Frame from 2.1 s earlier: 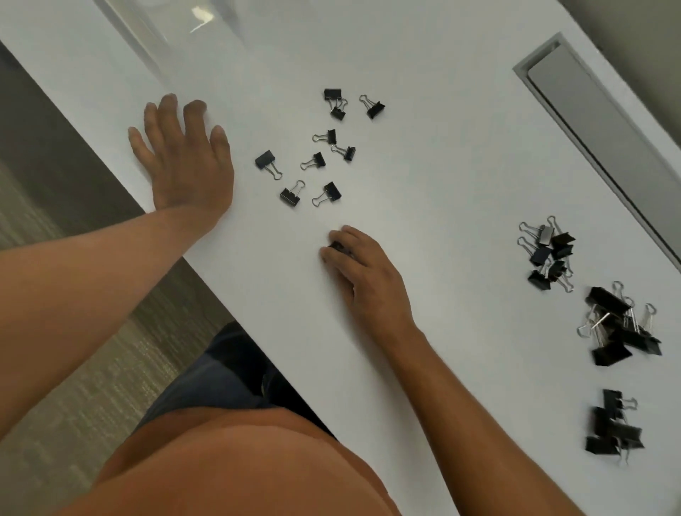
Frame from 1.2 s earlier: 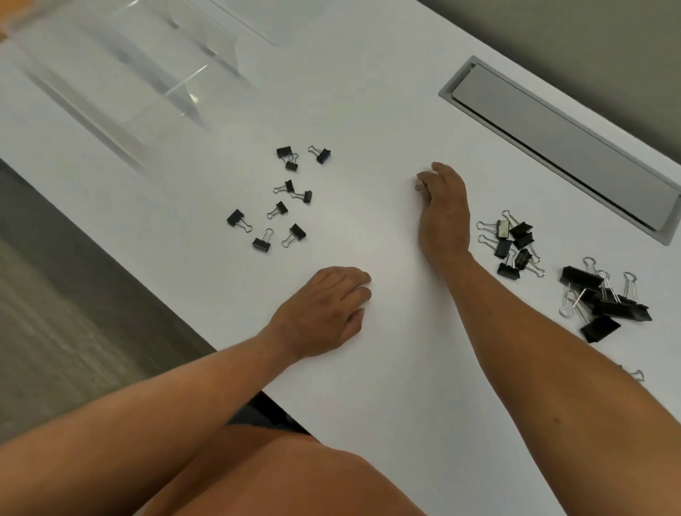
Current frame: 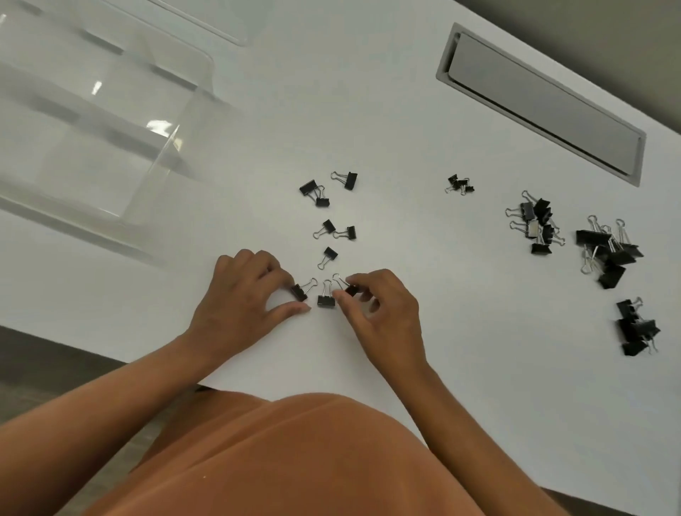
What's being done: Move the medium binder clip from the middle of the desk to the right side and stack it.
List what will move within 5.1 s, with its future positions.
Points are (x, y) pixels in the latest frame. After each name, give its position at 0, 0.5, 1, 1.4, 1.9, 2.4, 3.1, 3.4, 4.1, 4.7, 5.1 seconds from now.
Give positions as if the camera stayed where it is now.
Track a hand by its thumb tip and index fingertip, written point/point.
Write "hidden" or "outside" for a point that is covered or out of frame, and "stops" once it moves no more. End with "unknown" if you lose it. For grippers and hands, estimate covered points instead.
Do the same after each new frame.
medium black binder clip: (300, 291) (303, 298) (332, 301) (355, 291) (388, 264) (400, 260) stops
medium black binder clip: (326, 300) (332, 306) (361, 299) (380, 286) (398, 274) (411, 265) stops
medium black binder clip: (350, 288) (337, 301) (371, 284) (390, 272) (408, 260) (423, 252) stops
medium black binder clip: (349, 181) (349, 181) (349, 181) (349, 181) (349, 181) (349, 181) (349, 181) (349, 181) (349, 181) (386, 208) (393, 225)
small black binder clip: (322, 201) (322, 201) (322, 201) (322, 201) (322, 201) (323, 200) (356, 222) (327, 240) stops
left hand: (302, 302)/(283, 285) (302, 303)/(282, 284) (328, 311)/(316, 288) (294, 291)/(292, 273) (284, 222)/(282, 220) (289, 219)/(296, 178) (290, 219)/(286, 180) (290, 220)/(288, 178) (289, 219)/(291, 181) (288, 220)/(274, 183) (290, 221)/(273, 181)
right hand: (340, 292)/(349, 284) (318, 302)/(324, 286) (340, 301)/(345, 279) (350, 303)/(345, 292) (396, 265)/(390, 258) (314, 199)/(321, 191) (358, 233)/(355, 213) (377, 231)/(361, 204) (312, 260)/(306, 240) (387, 215)/(380, 206) (321, 199)/(304, 181)

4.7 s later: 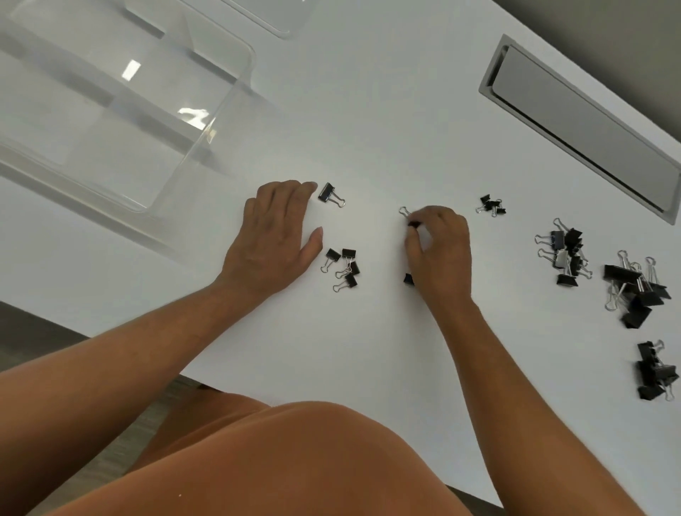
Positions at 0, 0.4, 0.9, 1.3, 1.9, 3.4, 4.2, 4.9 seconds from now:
medium black binder clip: (328, 193) (326, 196) (411, 234) hidden hidden (536, 305) stops
medium black binder clip: (413, 222) (417, 239) (417, 239) (417, 239) (445, 258) (544, 310) stops
small black binder clip: (349, 254) (349, 254) (349, 254) (349, 254) (359, 261) (496, 275) stops
left hand: (314, 226)/(304, 186) (316, 227)/(304, 184) (314, 227)/(304, 179) (292, 221)/(292, 186) (370, 279)/(355, 245) (450, 360)/(430, 311) (440, 369)/(432, 322) (487, 218)/(486, 194)
right hand: (415, 231)/(409, 221) (351, 209)/(335, 188) (423, 233)/(406, 231) (397, 279)/(403, 240) (457, 288)/(442, 266) (551, 389)/(574, 368) (477, 354)/(489, 327) (513, 229)/(524, 206)

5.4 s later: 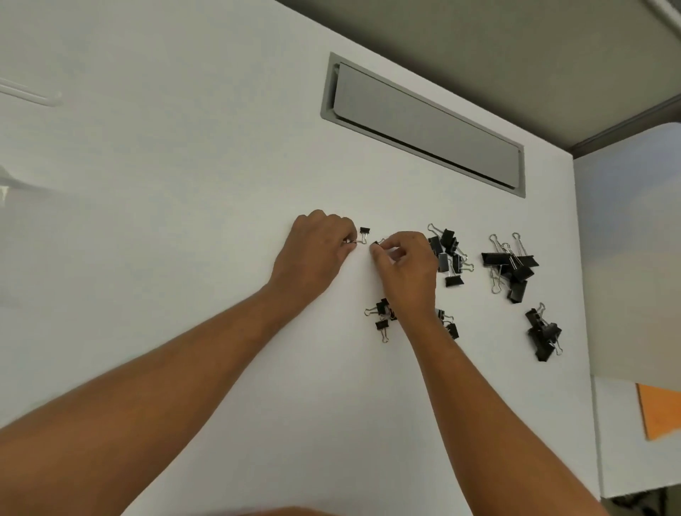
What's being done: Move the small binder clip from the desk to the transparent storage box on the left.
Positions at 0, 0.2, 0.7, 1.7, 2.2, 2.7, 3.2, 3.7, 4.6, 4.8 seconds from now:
tiny black binder clip: (349, 241) (341, 237) (341, 278) outside outside stops
tiny black binder clip: (377, 245) (388, 255) (376, 292) outside outside outside stops
tiny black binder clip: (355, 235) (355, 235) (355, 235) (355, 235) (355, 235) (355, 235) (355, 235) (336, 253) (283, 303) (157, 353)
tiny black binder clip: (365, 231) (365, 231) (365, 231) (365, 231) (365, 231) (365, 231) (365, 231) (348, 251) (302, 303) (187, 338)
left hand: (349, 242)/(347, 242) (354, 239)/(351, 236) (347, 281)/(344, 283) outside outside outside (277, 305)/(289, 302) (352, 251)/(359, 233) (282, 302)/(284, 303) (160, 353)/(158, 351)
right hand: (378, 248)/(383, 249) (387, 253)/(388, 255) (391, 296)/(391, 286) outside outside outside (357, 279)/(346, 259) (368, 240)/(357, 225) (295, 310)/(303, 298) (185, 350)/(192, 334)

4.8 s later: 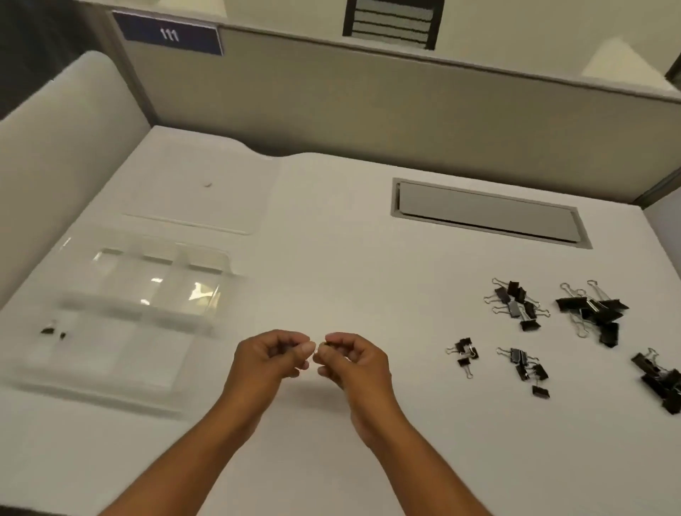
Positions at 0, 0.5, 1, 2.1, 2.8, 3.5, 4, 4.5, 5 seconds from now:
small black binder clip: (459, 348) (459, 348) (459, 348) (459, 348) (441, 360) (404, 411) (239, 401) (162, 369) (98, 343)
small black binder clip: (464, 363) (464, 363) (464, 363) (464, 363) (483, 369) (430, 441) (320, 402) (216, 366) (119, 332)
tiny black binder clip: (310, 348) (58, 330) (64, 336) stops
tiny black binder clip: (322, 346) (124, 379) (21, 326) hidden hidden hidden hidden (79, 319) (79, 319)
left hand: (311, 347)/(310, 346) (31, 337)/(23, 334) outside/(16, 363) (407, 395)/(421, 391) (443, 362)/(446, 358) (419, 402)/(420, 397) (235, 390)/(231, 384) (76, 350)/(72, 340) (62, 383)/(69, 379)
right hand: (323, 350)/(326, 341) (113, 385)/(107, 377) outside (457, 396)/(458, 380) (482, 373)/(488, 362) (427, 409)/(431, 424) (273, 396)/(292, 417) (115, 362)/(75, 355) (123, 332)/(102, 327)

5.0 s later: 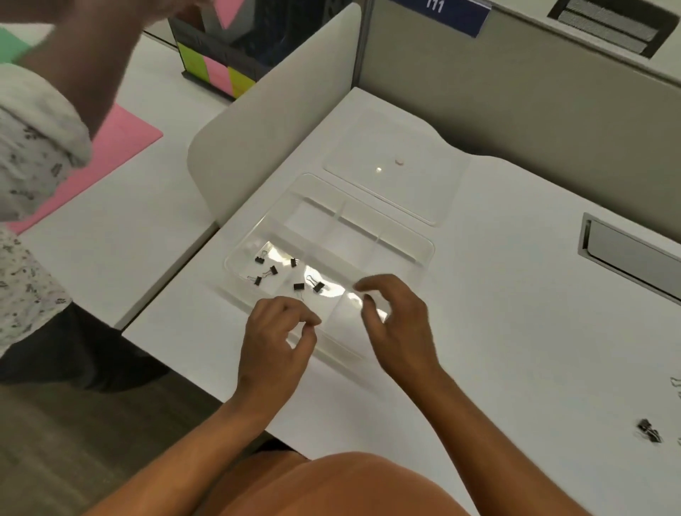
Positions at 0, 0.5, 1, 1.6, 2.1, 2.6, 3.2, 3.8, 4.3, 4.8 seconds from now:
small black binder clip: (644, 425) (644, 425) (647, 428) (632, 413) (549, 434) (343, 288) (304, 305) (304, 305) hidden hidden
small black binder clip: (653, 435) (653, 435) (649, 434) (644, 446) (567, 434) (387, 365) (332, 280) (341, 284) stops
left hand: (309, 323)/(316, 322) (535, 414)/(551, 414) (641, 429)/(656, 413) (639, 419)/(634, 413) (560, 438)/(561, 433) (351, 294)/(345, 286) (295, 271)/(302, 259) (418, 335)/(430, 331) (616, 473)/(636, 473) outside
right hand: (370, 297)/(358, 286) (582, 439)/(579, 422) (644, 452)/(672, 431) (654, 445)/(668, 437) (584, 441)/(588, 433) (391, 372)/(394, 365) (329, 284)/(325, 275) (455, 370)/(449, 359) (664, 500)/(673, 490) outside

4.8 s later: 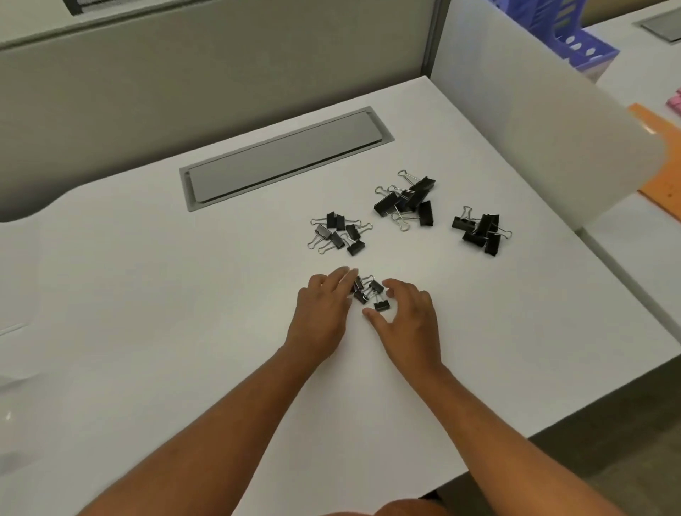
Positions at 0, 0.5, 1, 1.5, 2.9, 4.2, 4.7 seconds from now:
medium black binder clip: (382, 304) (418, 295) (395, 299) (383, 308) outside outside hidden
medium black binder clip: (352, 285) (325, 292) (299, 298) (264, 407) outside outside hidden
medium black binder clip: (359, 283) (359, 283) (359, 283) (359, 283) (359, 283) (359, 283) (340, 316)
left hand: (346, 297)/(351, 270) (338, 302)/(339, 299) (305, 296)/(306, 294) (245, 400)/(249, 395) outside (319, 339)/(330, 308) (339, 315)/(337, 314)
right hand: (367, 311)/(385, 285) (409, 295)/(404, 279) (383, 298)/(372, 283) (377, 300)/(383, 307) outside (361, 310)/(353, 283) (365, 305)/(359, 294)

